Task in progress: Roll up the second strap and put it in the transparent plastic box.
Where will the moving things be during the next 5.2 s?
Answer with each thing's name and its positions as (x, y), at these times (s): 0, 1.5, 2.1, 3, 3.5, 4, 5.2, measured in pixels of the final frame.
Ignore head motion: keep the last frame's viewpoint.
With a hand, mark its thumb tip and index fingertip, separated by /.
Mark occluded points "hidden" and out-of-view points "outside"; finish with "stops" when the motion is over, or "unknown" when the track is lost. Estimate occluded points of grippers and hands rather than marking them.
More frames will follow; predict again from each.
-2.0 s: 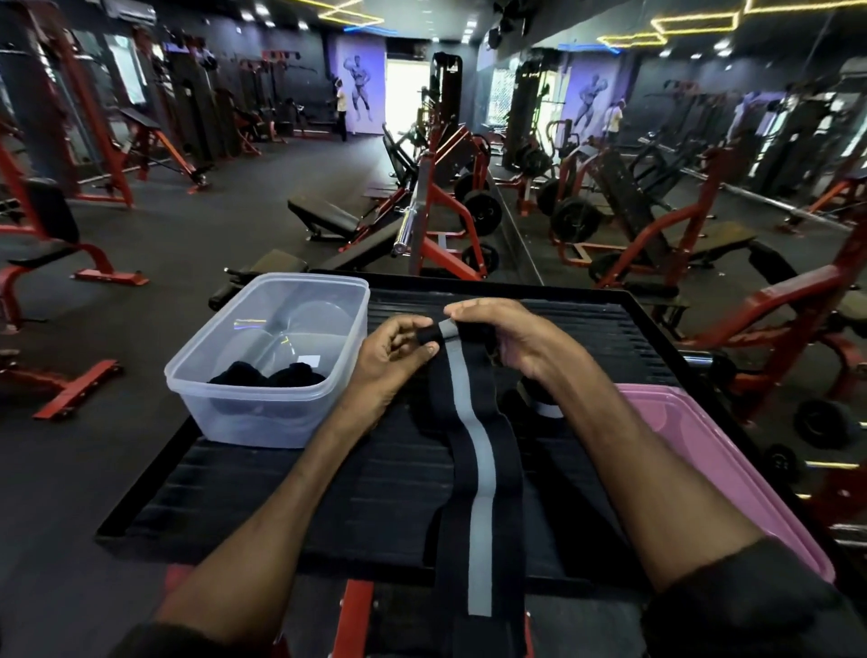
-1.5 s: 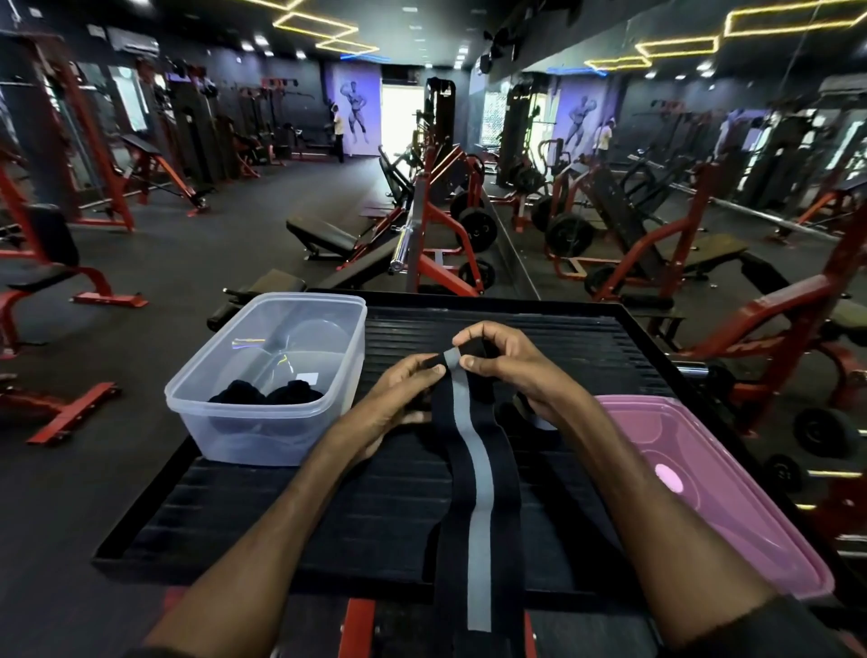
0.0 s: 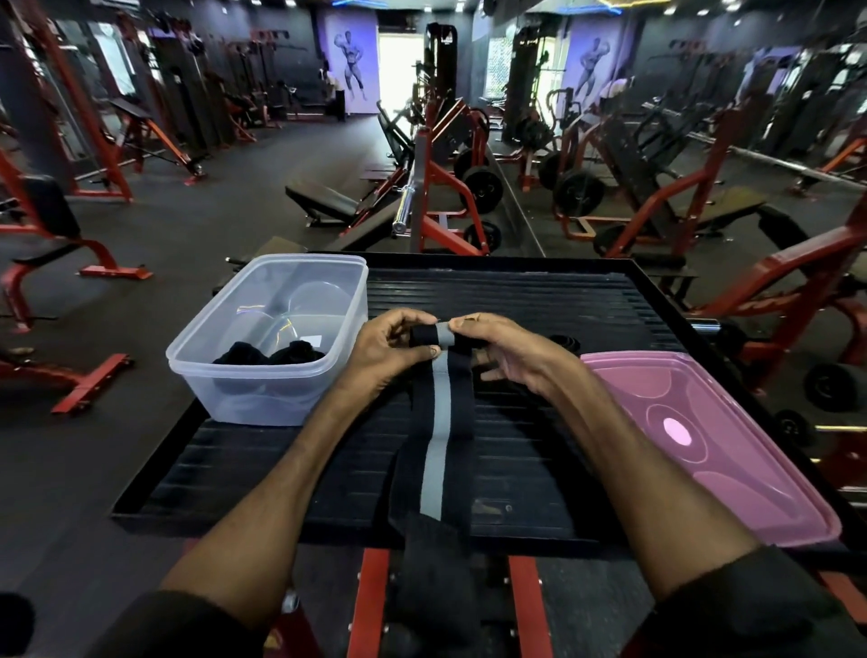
black strap with grey stripe: (442, 407) (459, 416) (469, 412) (460, 399) (460, 387) (460, 382) (454, 377)
left hand: (435, 354)/(432, 324) (441, 379)/(441, 350) (448, 378)/(442, 350) (449, 336)/(439, 331) (451, 361)/(441, 336) (451, 365)/(447, 328) (455, 377)/(444, 332)
right hand: (449, 329)/(446, 333) (454, 370)/(456, 351) (462, 360)/(454, 328) (452, 334)/(446, 325) (465, 334)/(453, 311) (461, 357)/(457, 330) (460, 334)/(444, 353)

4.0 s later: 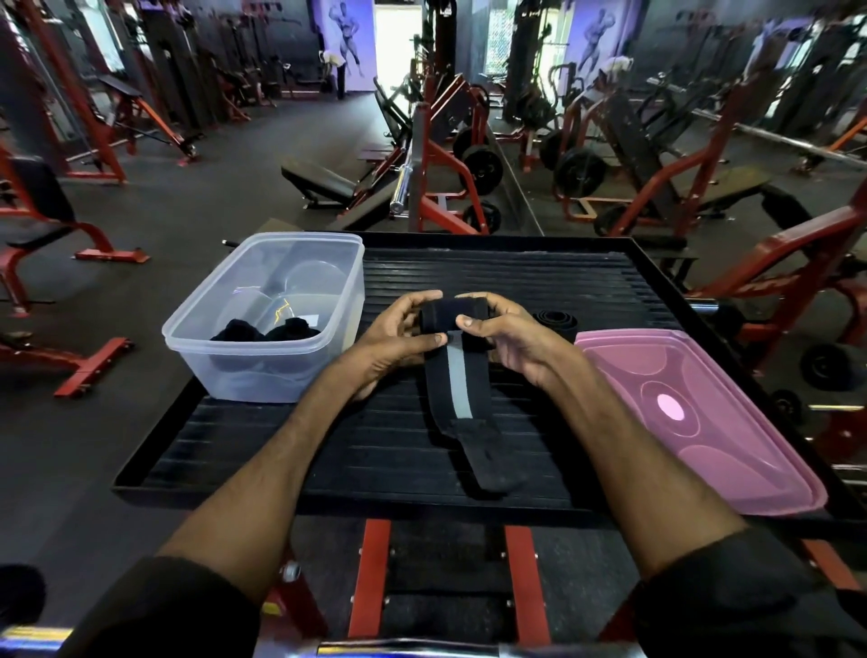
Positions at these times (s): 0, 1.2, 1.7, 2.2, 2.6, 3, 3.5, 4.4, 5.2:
black strap with grey stripe: (457, 360) (450, 354) (453, 347) (455, 341) (452, 329) (447, 318) (450, 321) (446, 318) (450, 344)
left hand: (448, 342)/(444, 306) (452, 354)/(441, 309) (448, 334)/(450, 320) (449, 361)/(444, 314) (444, 341)/(443, 304) (451, 337)/(449, 318) (454, 347)/(440, 304) (459, 347)/(437, 297) (461, 378)/(449, 324)
right hand: (458, 334)/(453, 308) (456, 311)/(441, 331) (464, 344)/(450, 308) (458, 320)/(446, 315) (452, 334)/(455, 312) (455, 348)/(456, 301) (467, 335)/(459, 278) (440, 313)/(450, 298) (530, 330)/(547, 260)

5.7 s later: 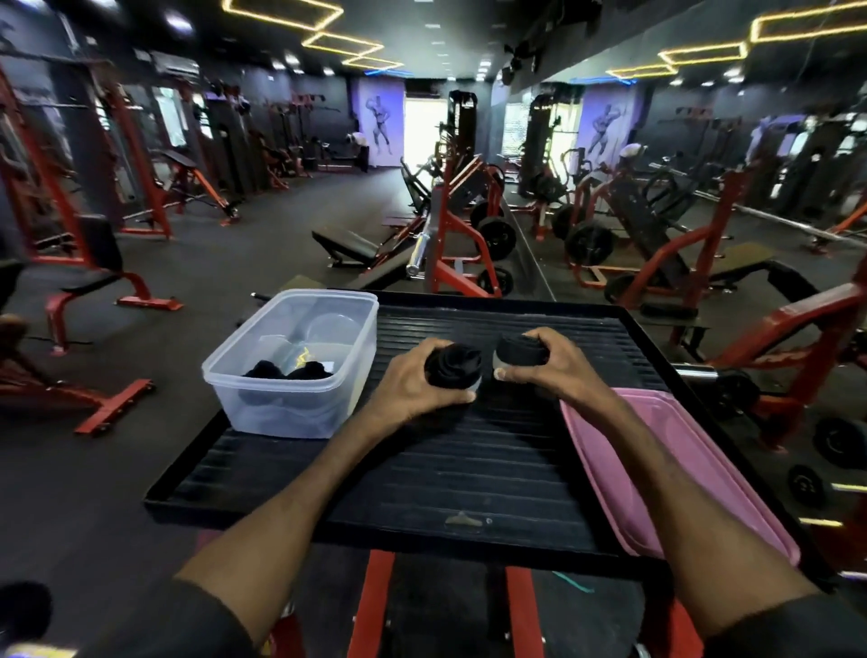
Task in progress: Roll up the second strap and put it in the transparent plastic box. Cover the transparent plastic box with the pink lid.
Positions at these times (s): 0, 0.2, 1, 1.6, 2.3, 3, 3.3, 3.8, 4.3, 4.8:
black strap with grey stripe: (454, 368) (407, 291) (269, 340) (443, 367) (443, 367) (443, 367) (443, 367) (443, 367) (443, 367) hidden
black strap with grey stripe: (520, 357) (464, 297) (305, 340) (509, 372) (509, 372) (509, 372) (509, 372) (509, 372) (509, 372) hidden
transparent plastic box: (294, 364) (294, 364) (294, 364) (279, 364) (464, 371) (477, 375) (476, 389) stops
pink plastic lid: (667, 471) (667, 471) (667, 471) (667, 471) (667, 471) (655, 463) (656, 464) (582, 247) (464, 245) (481, 340)
left hand: (472, 400)/(457, 355) (429, 318)/(414, 274) (285, 366)/(276, 343) (250, 329)/(260, 332) (421, 333)/(433, 340) (426, 338)/(434, 344) (429, 334)/(426, 326) (450, 266)/(448, 269) (380, 236)/(409, 230) (438, 323)/(441, 309)
right hand: (495, 379)/(512, 351) (441, 315)/(460, 282) (326, 358)/(325, 335) (347, 338)/(345, 343) (517, 354)/(535, 347) (578, 455)/(589, 451) (584, 451)/(588, 446) (616, 207)/(604, 210) (528, 247)/(522, 238) (531, 332)/(534, 337)

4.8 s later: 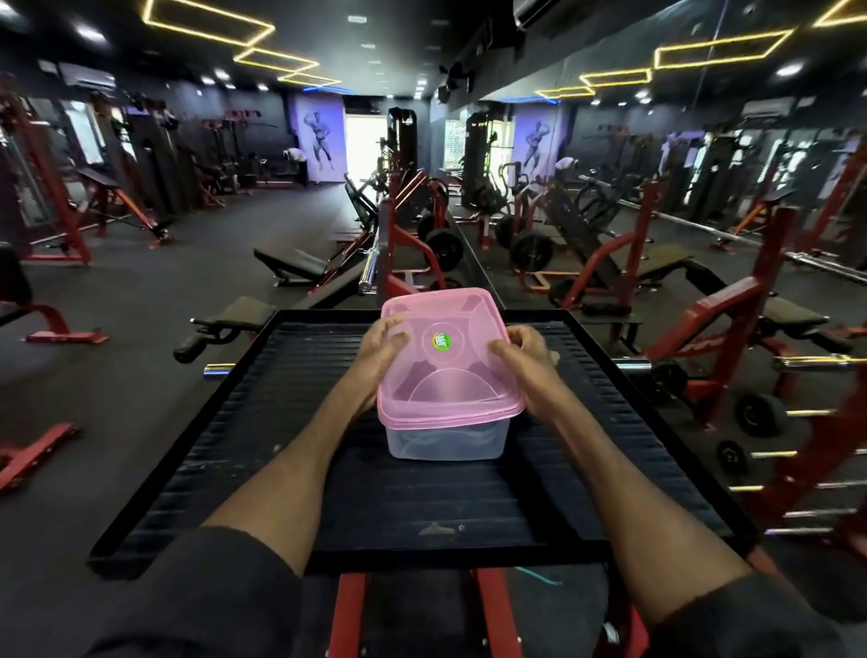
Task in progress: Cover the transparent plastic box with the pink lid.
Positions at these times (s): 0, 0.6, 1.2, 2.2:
pink plastic lid: (446, 353) (449, 339) (445, 324) (447, 322)
left hand: (403, 339)/(406, 326) (415, 338)/(412, 329) (431, 322)/(415, 303) (436, 324)/(424, 307)
right hand: (493, 342)/(496, 347) (491, 348)/(493, 353) (462, 314)/(478, 306) (454, 316)/(472, 310)

